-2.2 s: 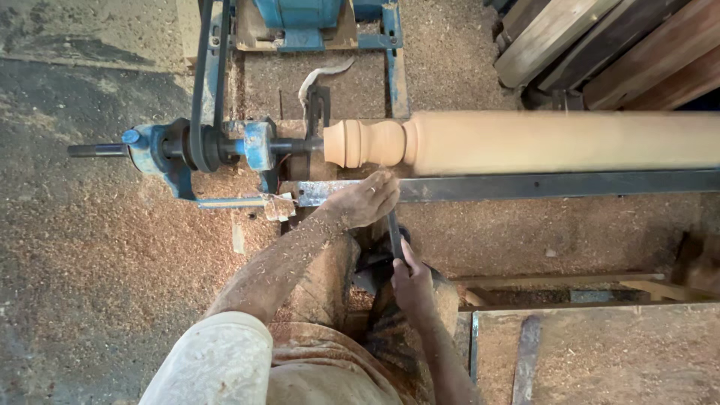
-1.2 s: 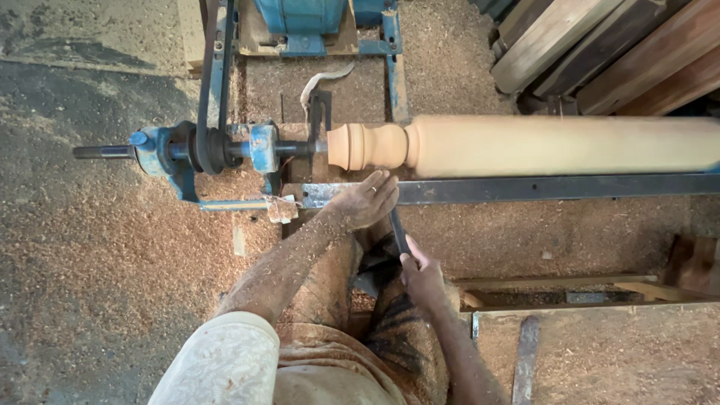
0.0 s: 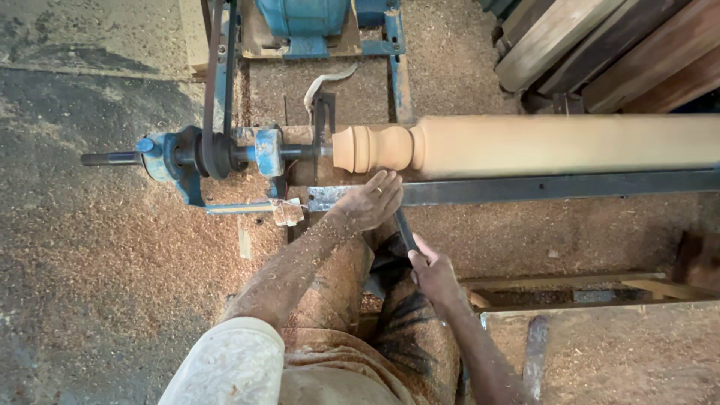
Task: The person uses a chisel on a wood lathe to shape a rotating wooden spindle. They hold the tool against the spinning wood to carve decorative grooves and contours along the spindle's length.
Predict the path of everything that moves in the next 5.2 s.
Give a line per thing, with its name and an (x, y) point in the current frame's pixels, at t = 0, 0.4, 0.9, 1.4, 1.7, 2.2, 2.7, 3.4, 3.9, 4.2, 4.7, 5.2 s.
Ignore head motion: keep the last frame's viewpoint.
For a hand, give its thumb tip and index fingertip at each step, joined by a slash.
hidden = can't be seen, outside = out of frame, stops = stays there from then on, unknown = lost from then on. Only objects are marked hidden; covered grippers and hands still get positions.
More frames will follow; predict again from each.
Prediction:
dark round-nosed steel chisel: (409, 242) (412, 242) (390, 245) (403, 243) (401, 246) (396, 246) (449, 283) (507, 388) stops
narrow flat-tipped steel chisel: (484, 322) (484, 322) (484, 322) (484, 322) (484, 322) (484, 322) (501, 370) outside (489, 361) (440, 290) (403, 229) (430, 187)
left hand: (397, 206)/(406, 182) (396, 204)/(404, 179) (383, 211)/(403, 188) (377, 210)/(397, 184) (381, 208)/(399, 184) (393, 210)/(409, 190) (373, 218)/(384, 189) outside outside (383, 387)/(391, 375) (359, 236)/(384, 214) (386, 218)/(407, 198)
right hand: (409, 255)/(408, 234) (413, 250)/(413, 231) (386, 263)/(391, 244) (400, 254)/(399, 236) (397, 254)/(399, 233) (386, 268)/(390, 246) (440, 292)/(441, 277) (459, 363)/(469, 360) (466, 343)/(452, 354) (416, 277)/(415, 261) (374, 268)/(364, 265) (369, 263)/(382, 243)

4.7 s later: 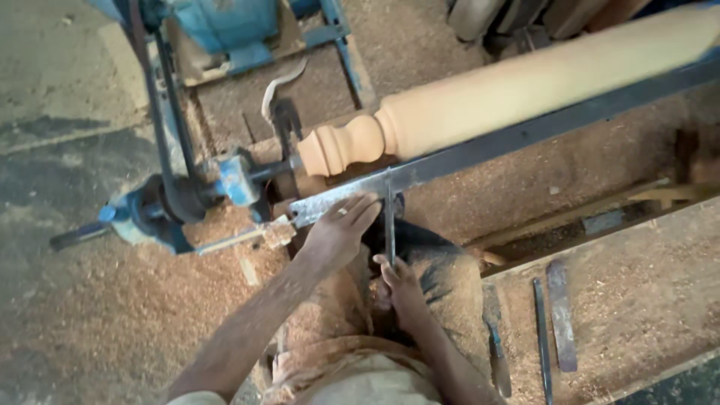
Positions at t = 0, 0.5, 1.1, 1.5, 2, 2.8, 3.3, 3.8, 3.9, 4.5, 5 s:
narrow flat-tipped steel chisel: (390, 239) (390, 215) (389, 216) (379, 218) (379, 224) (406, 219) (383, 224) (357, 229) (353, 228) (337, 235) (387, 228)
left hand: (359, 234)/(378, 205) (380, 208)/(396, 183) (378, 208)/(395, 186) (380, 208)/(393, 182) (393, 203)/(395, 173) (393, 205)/(398, 185) (399, 192)/(401, 172) (396, 195)/(398, 175) (395, 197)/(398, 175) (392, 194)/(394, 171) (404, 193)/(404, 169)
right hand: (383, 259)/(373, 258) (377, 255)/(385, 231) (377, 260)/(385, 234) (362, 251)/(379, 227) (367, 241)/(369, 222) (404, 247)/(401, 225) (380, 249)/(390, 226) (351, 238)/(365, 218) (346, 235)/(357, 215) (334, 207)/(325, 204) (383, 233)/(373, 237)

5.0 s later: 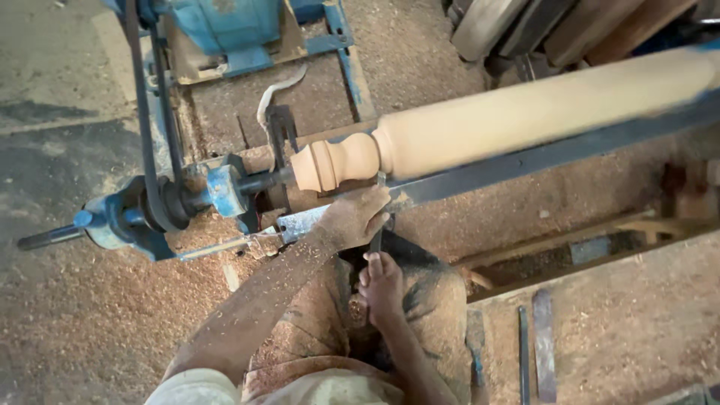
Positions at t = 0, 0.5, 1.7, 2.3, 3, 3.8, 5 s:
narrow flat-tipped steel chisel: (376, 245) (406, 248) (421, 226) (404, 241) (382, 249) (494, 347) (494, 347)
wide chisel with wooden handle: (477, 362) (477, 362) (477, 362) (477, 362) (477, 362) (477, 362) (407, 232)
left hand: (395, 210)/(398, 186) (397, 228)/(401, 190) (393, 224)/(400, 193) (400, 225)/(397, 195) (395, 211)/(390, 198) (312, 162)/(305, 123) (353, 232)/(373, 207)
right hand: (372, 248)/(361, 251) (402, 254)/(393, 260) (425, 233)/(424, 222) (406, 253)/(411, 237) (381, 260)/(389, 244) (483, 359)/(493, 348) (416, 262)/(416, 240)

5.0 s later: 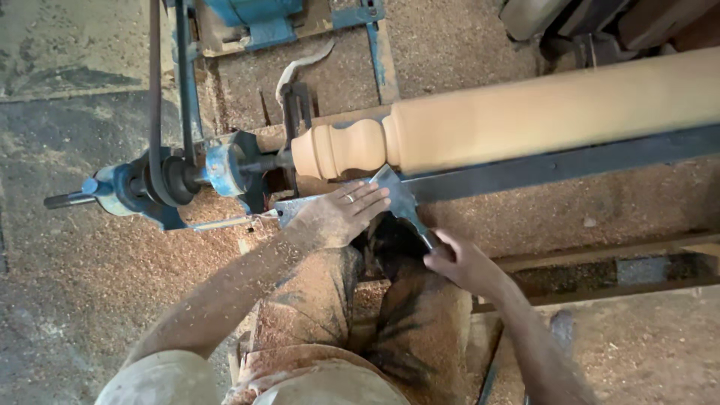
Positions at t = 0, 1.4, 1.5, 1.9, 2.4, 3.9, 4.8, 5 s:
wide chisel with wooden handle: (419, 228) (396, 235) (394, 235) (383, 237) (367, 239) (412, 233) (518, 316) (551, 382)
left hand: (364, 221)/(388, 197) (374, 212)/(387, 184) (375, 213)/(386, 185) (379, 213)/(387, 180) (379, 206)/(386, 176) (373, 216)/(389, 184) (382, 130)/(371, 94) (375, 116)/(367, 78)
right hand: (428, 259)/(433, 235) (392, 275)/(418, 248) (389, 274)/(416, 245) (375, 271)/(400, 246) (355, 271)/(382, 246) (418, 273)/(437, 238) (488, 343)/(506, 328) (517, 371)/(530, 374)

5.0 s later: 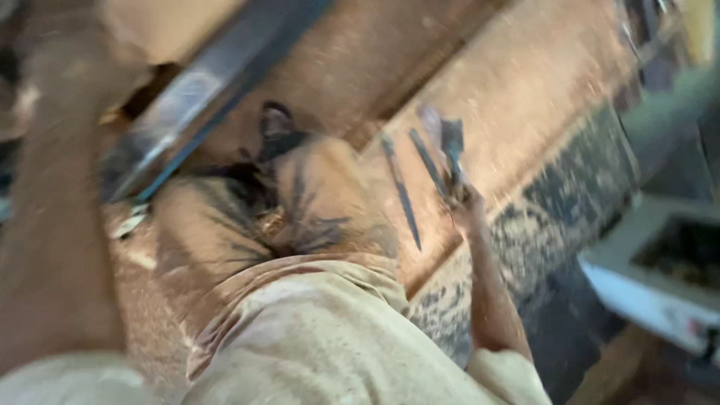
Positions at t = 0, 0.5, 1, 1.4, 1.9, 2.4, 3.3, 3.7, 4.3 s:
dark round-nosed steel chisel: (431, 171) (431, 171) (446, 176) (267, 166) (254, 156) (260, 150) (253, 159) (260, 150) (263, 144)
left hand: (143, 37)/outside (94, 237)/(58, 230) (184, 189)/(169, 177) (220, 156)/(263, 115) (241, 133)/(244, 99) (245, 126)/(238, 100) (242, 124)/(239, 92) (243, 121)/(235, 94) (237, 117)/(232, 91)
right hand: (441, 184)/(451, 179) (394, 203)/(403, 194) (442, 173)/(448, 172) (311, 183)/(308, 185) (305, 177)/(293, 155) (311, 165)/(298, 143) (294, 174)/(286, 149) (307, 162)/(293, 140) (309, 155)/(295, 132)

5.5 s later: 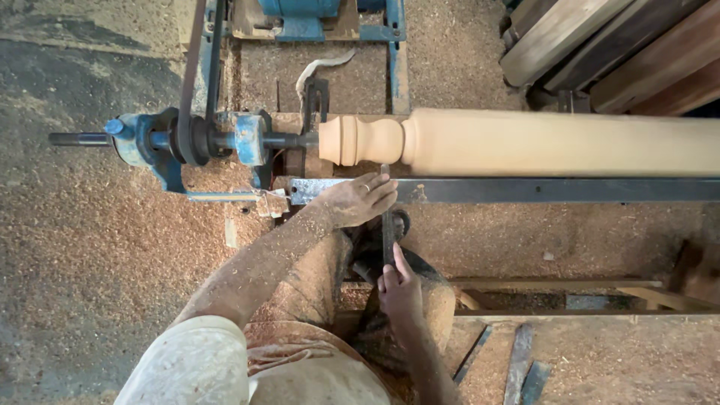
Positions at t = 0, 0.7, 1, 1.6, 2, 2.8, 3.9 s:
left hand: (383, 208)/(399, 189) (378, 203)/(395, 188) (377, 204)/(396, 189) (381, 202)/(403, 187) (385, 205)/(398, 186) (386, 200)/(396, 185) (375, 202)/(386, 180)
right hand: (385, 271)/(391, 247) (378, 267)/(384, 242) (372, 262)/(378, 239) (373, 262)/(383, 239) (390, 267)/(397, 243) (400, 261)/(403, 237) (404, 256)/(401, 232)

